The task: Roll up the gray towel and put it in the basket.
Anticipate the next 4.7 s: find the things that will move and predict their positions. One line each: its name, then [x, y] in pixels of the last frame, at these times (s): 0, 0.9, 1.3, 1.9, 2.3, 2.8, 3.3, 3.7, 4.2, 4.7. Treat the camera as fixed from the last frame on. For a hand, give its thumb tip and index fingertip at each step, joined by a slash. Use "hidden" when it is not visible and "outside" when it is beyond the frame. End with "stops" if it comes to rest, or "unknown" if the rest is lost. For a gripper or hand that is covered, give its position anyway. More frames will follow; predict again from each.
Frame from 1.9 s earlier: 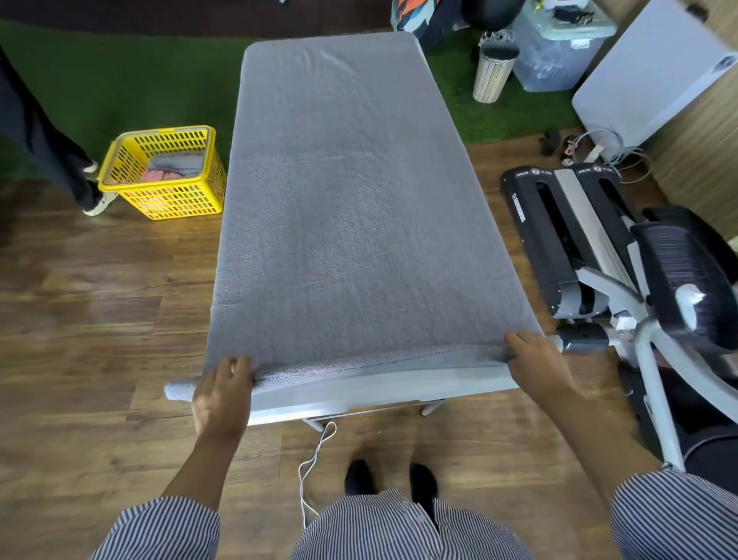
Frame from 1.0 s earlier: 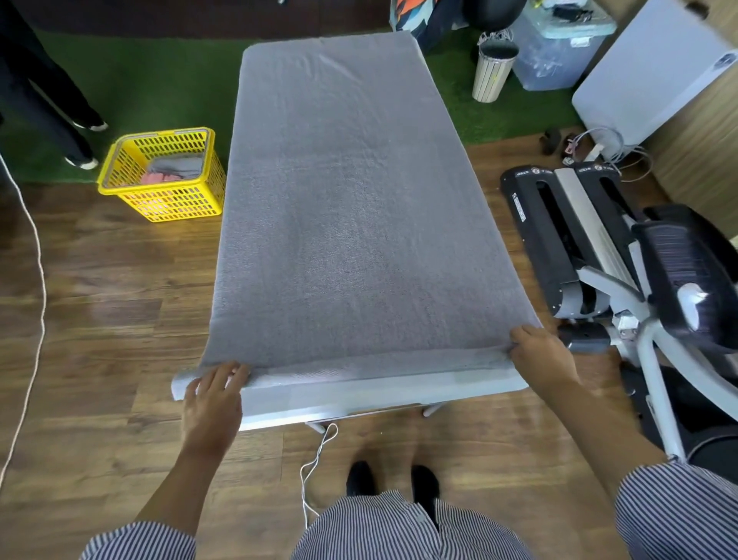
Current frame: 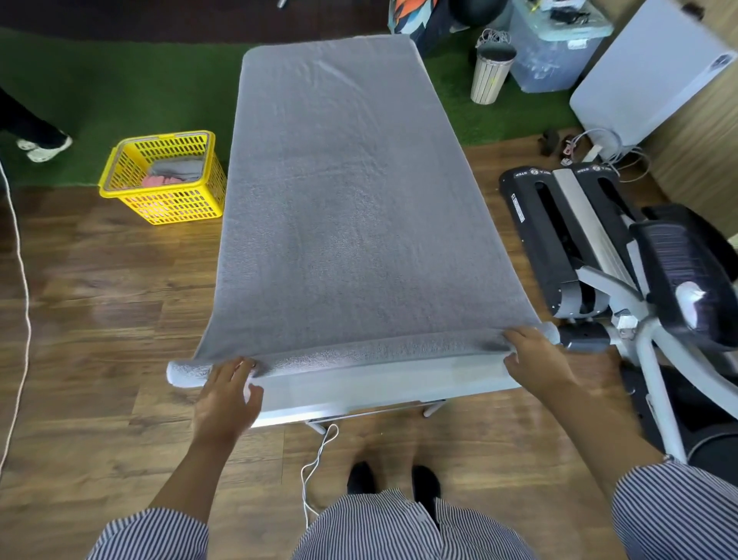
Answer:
left hand: [244, 385]/[248, 369] [237, 388]/[238, 369] [233, 385]/[233, 389] [229, 387]/[242, 369] [214, 386]/[236, 360] [233, 376]/[249, 358] [229, 382]/[248, 359] [247, 382]/[256, 362] [242, 380]/[243, 358] [221, 389]/[241, 364]
right hand: [522, 356]/[509, 344] [523, 356]/[518, 342] [520, 355]/[521, 354] [519, 362]/[514, 355] [519, 346]/[515, 339] [516, 347]/[507, 335] [522, 342]/[514, 336] [511, 348]/[508, 344] [517, 337]/[511, 326] [552, 348]/[540, 342]

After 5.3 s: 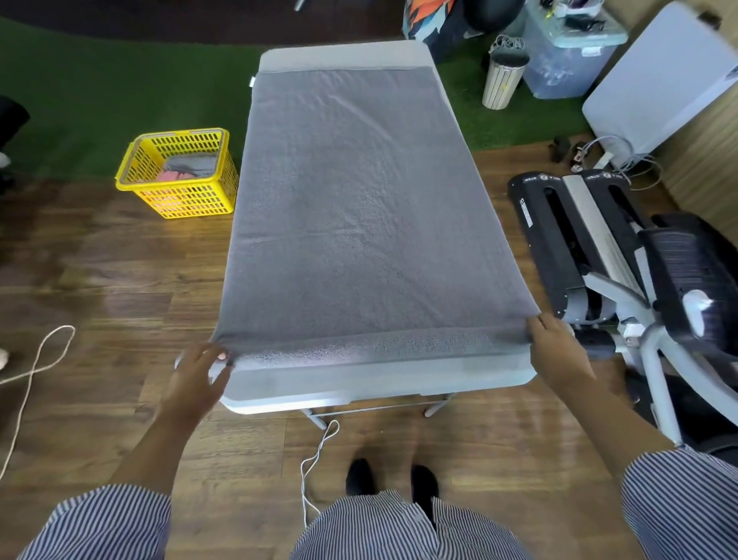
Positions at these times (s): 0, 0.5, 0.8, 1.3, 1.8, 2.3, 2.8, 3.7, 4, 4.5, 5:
large gray towel: [366, 229] [363, 234] [364, 232] [363, 236] [365, 234] [365, 235] [365, 240] [365, 241] [365, 246] stops
left hand: [226, 380]/[225, 358] [212, 369]/[224, 362] [211, 377]/[225, 352] [224, 371]/[227, 366] [243, 378]/[246, 354] [245, 368]/[250, 355] [251, 370]/[251, 365] [236, 375]/[248, 354] [232, 371]/[241, 355] [253, 370]/[255, 368] [251, 381]/[258, 354]
right hand: [550, 353]/[537, 339] [543, 358]/[536, 355] [547, 348]/[533, 333] [530, 345]/[524, 351] [535, 352]/[529, 345] [542, 341]/[532, 332] [523, 341]/[519, 341] [525, 348]/[531, 351] [521, 344]/[517, 339] [532, 353]/[534, 357] [531, 361]/[522, 339]

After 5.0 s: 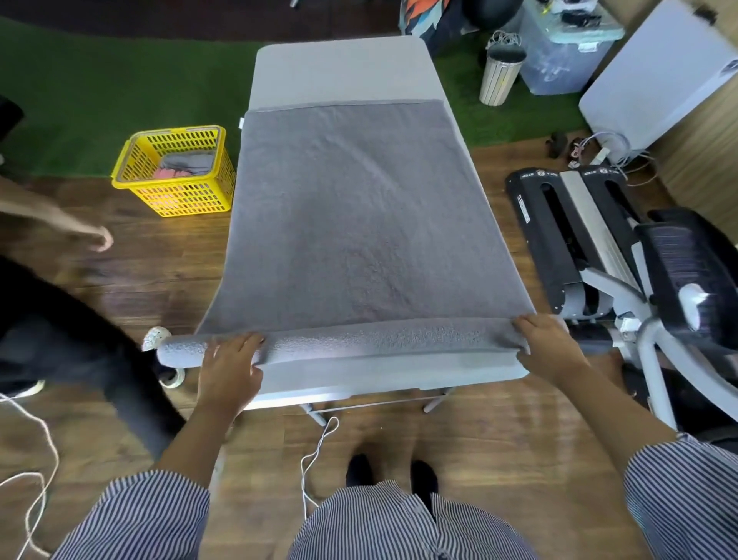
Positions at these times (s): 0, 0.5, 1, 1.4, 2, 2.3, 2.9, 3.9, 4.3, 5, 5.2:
large gray towel: [362, 242] [362, 243] [363, 253] [362, 245] [363, 245] [363, 247] [359, 253] [400, 247] [409, 243] [404, 248] [390, 252]
left hand: [251, 377]/[258, 350] [250, 366]/[249, 346] [248, 364]/[249, 352] [255, 372]/[252, 343] [243, 357]/[245, 336] [228, 378]/[246, 345] [250, 372]/[242, 345] [555, 343]/[529, 324] [561, 330]/[535, 330] [533, 323]/[507, 326] [442, 347]/[437, 323]
right hand: [529, 355]/[520, 332] [535, 341]/[525, 328] [528, 342]/[526, 344] [521, 343]/[515, 326] [527, 329]/[516, 321] [527, 342]/[510, 315] [531, 334]/[514, 314] [529, 316]/[544, 317] [556, 308]/[562, 308] [560, 334]/[545, 313] [559, 339]/[547, 312]

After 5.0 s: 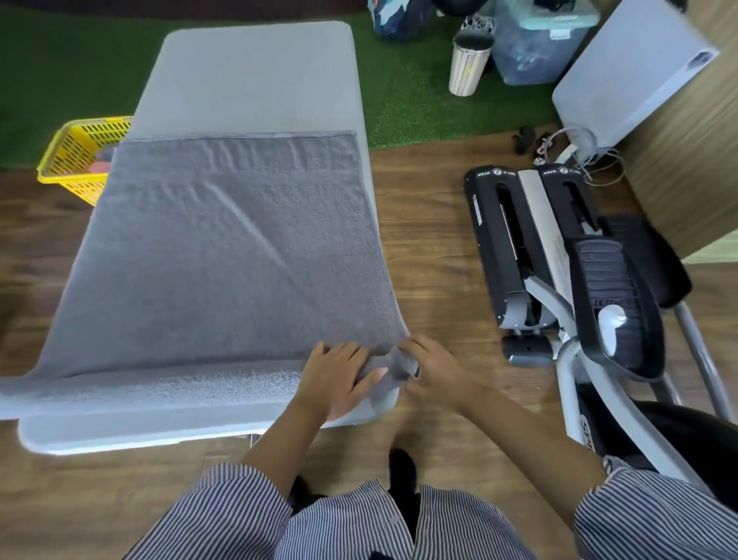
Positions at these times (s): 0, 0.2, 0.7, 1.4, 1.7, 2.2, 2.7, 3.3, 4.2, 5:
large gray towel: [228, 279] [217, 283] [201, 291] [204, 283] [206, 280] [206, 286] [202, 284] [201, 287] [196, 289] [194, 301]
left hand: [371, 367]/[359, 365] [269, 393]/[275, 362] [89, 409]/[111, 377] [80, 407]/[99, 383] [77, 398]/[79, 379] [66, 410]/[97, 377] [52, 416]/[58, 380] [55, 416]/[64, 375] [74, 394]/[84, 375] [45, 394]/[72, 375]
right hand: [407, 378]/[402, 351] [408, 383]/[403, 350] [404, 380]/[401, 373] [391, 367]/[397, 362] [391, 355]/[381, 331] [384, 363]/[388, 359] [391, 358]/[376, 360] [362, 374]/[371, 356] [367, 372]/[368, 362] [366, 367]/[349, 350]

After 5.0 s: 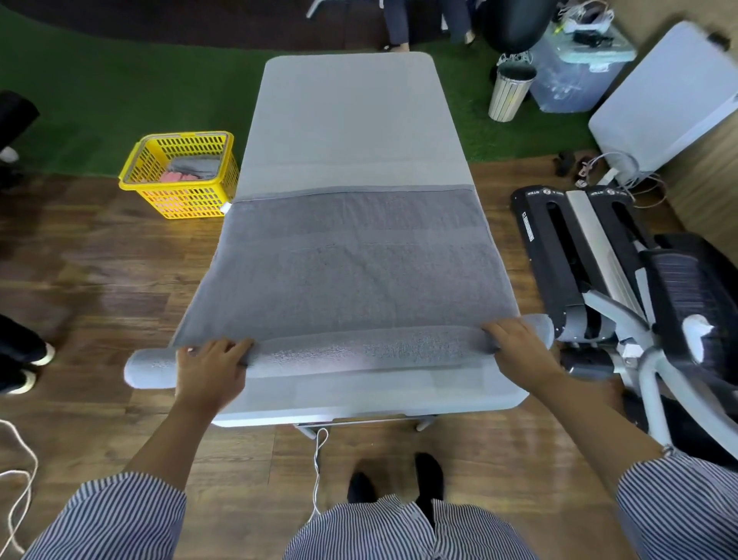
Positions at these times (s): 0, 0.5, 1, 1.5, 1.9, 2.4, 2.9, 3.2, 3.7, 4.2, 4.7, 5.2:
large gray towel: [355, 289] [357, 291] [356, 295] [357, 299] [353, 301] [358, 304] [393, 301] [402, 304] [413, 301] [378, 303] [355, 306] [359, 299]
left hand: [233, 365]/[244, 352] [246, 377]/[250, 349] [249, 364]/[255, 339] [247, 372]/[252, 357] [256, 378]/[264, 341] [365, 374]/[350, 339] [534, 367]/[513, 335] [546, 364]/[518, 347] [538, 345]/[508, 334] [353, 353]/[339, 345] [262, 377]/[283, 341] [256, 358]/[253, 335]
right hand: [512, 354]/[489, 339] [497, 350]/[490, 336] [505, 350]/[499, 334] [505, 353]/[502, 349] [506, 341]/[495, 325] [523, 324]/[521, 336] [537, 330]/[550, 327] [552, 325]/[562, 326] [548, 337]/[540, 329] [534, 337]/[520, 325] [527, 371]/[520, 344] [521, 357]/[506, 330]

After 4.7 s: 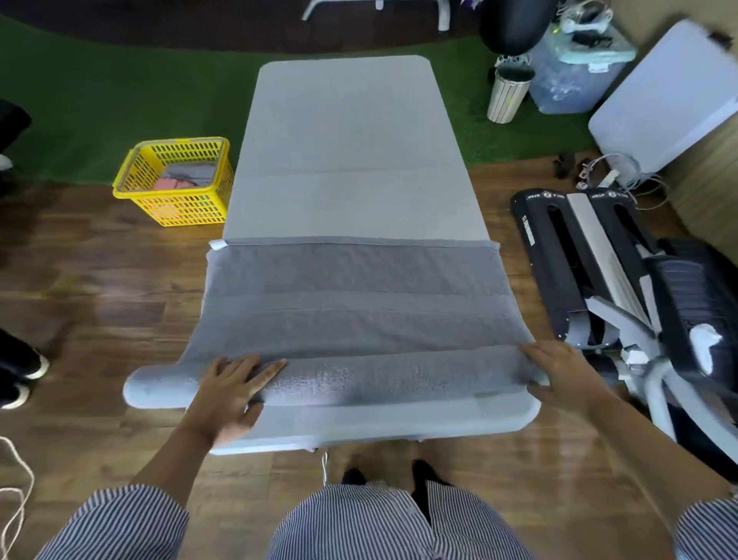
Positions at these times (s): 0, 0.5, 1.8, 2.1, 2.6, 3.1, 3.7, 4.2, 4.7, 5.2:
left hand: [255, 403]/[277, 363] [249, 384]/[246, 358] [217, 385]/[229, 366] [225, 369]/[235, 350] [233, 384]/[248, 357] [229, 388]/[234, 355] [240, 373]/[242, 342] [240, 355]/[242, 334] [217, 342]/[256, 310] [270, 274]/[304, 258]
right hand: [534, 393]/[526, 364] [526, 378]/[511, 349] [493, 374]/[492, 358] [500, 356]/[494, 340] [516, 364]/[504, 355] [490, 375]/[483, 348] [485, 368]/[478, 336] [484, 331]/[472, 319] [468, 326]/[452, 312] [402, 262]/[384, 245]

